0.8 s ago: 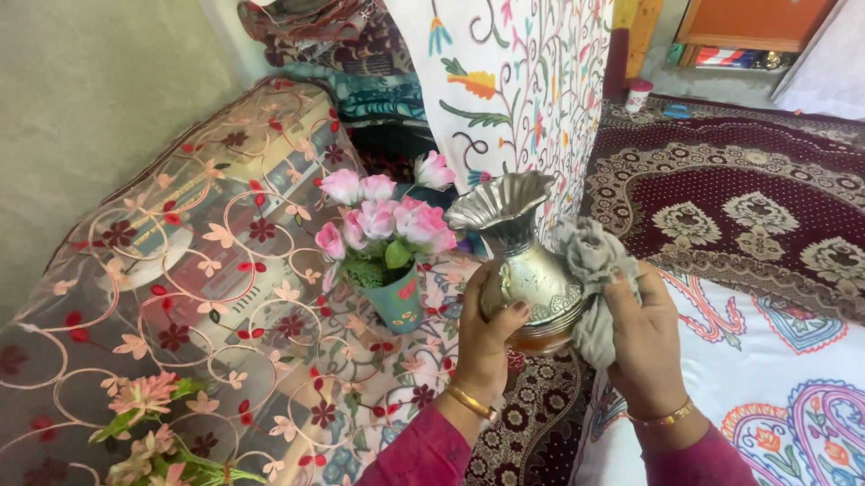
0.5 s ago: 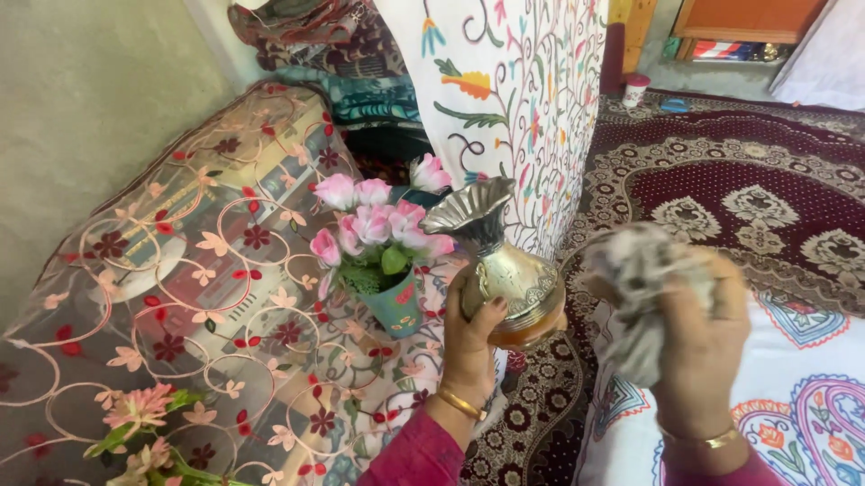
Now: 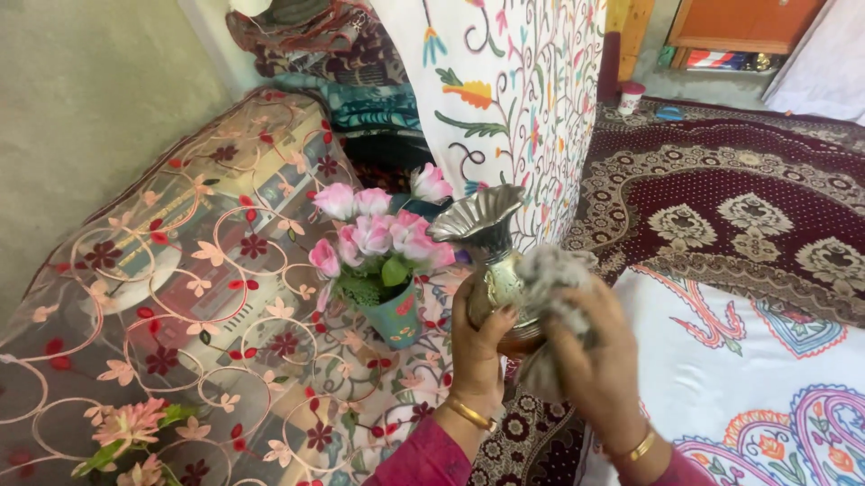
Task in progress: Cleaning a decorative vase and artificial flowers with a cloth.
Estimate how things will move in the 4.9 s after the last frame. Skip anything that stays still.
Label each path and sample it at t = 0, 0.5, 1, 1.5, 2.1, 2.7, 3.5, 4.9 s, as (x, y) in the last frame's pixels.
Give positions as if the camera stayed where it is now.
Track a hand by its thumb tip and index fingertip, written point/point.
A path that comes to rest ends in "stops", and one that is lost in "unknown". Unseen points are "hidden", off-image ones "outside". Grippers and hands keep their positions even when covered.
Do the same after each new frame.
silver metal vase: (500, 273) (525, 263) (515, 269) (528, 277) (534, 282) (510, 264) (512, 252) (530, 265)
grey cleaning cloth: (554, 304) (588, 299) (585, 290) (599, 301) (609, 321) (577, 333) (538, 322) (587, 296)
left hand: (508, 310)/(488, 270) (503, 289)/(500, 261) (498, 292)/(501, 262) (495, 283)/(516, 262) (492, 299)/(511, 269) (485, 302)/(462, 266) (503, 302)/(478, 269) (508, 291)/(486, 262)
right hand: (555, 305)/(555, 289) (591, 293)/(582, 278) (589, 281)/(576, 268) (603, 276)/(585, 263) (608, 274)/(586, 259) (593, 290)/(562, 305) (552, 347)/(545, 324) (581, 324)/(591, 298)

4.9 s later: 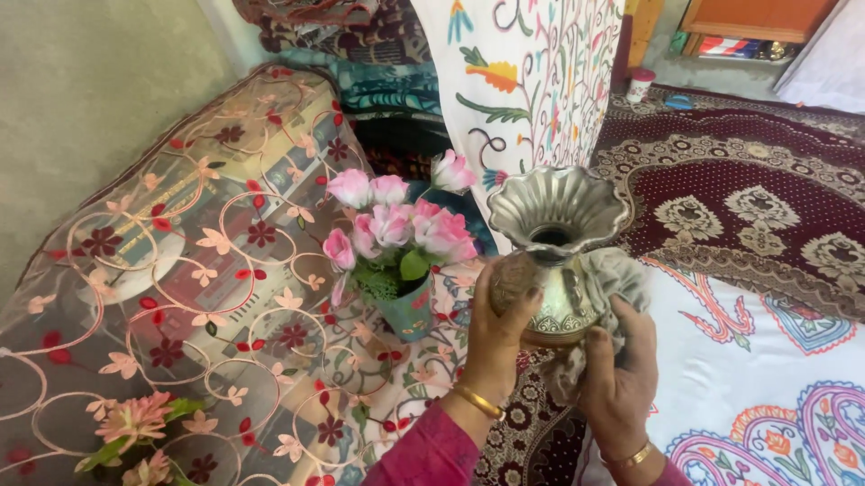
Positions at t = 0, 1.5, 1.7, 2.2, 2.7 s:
silver metal vase: (551, 263) (574, 274) (560, 267) (558, 254) (565, 273)
grey cleaning cloth: (611, 297) (628, 289) (618, 258) (552, 284) (602, 271)
left hand: (530, 290)/(503, 258) (536, 304)/(530, 280) (539, 297)/(518, 267) (542, 303)/(492, 262) (541, 309)/(515, 278)
right hand: (604, 327)/(615, 299) (635, 286)/(617, 279) (618, 295)/(608, 279) (557, 322)/(551, 286) (586, 299)/(586, 268)

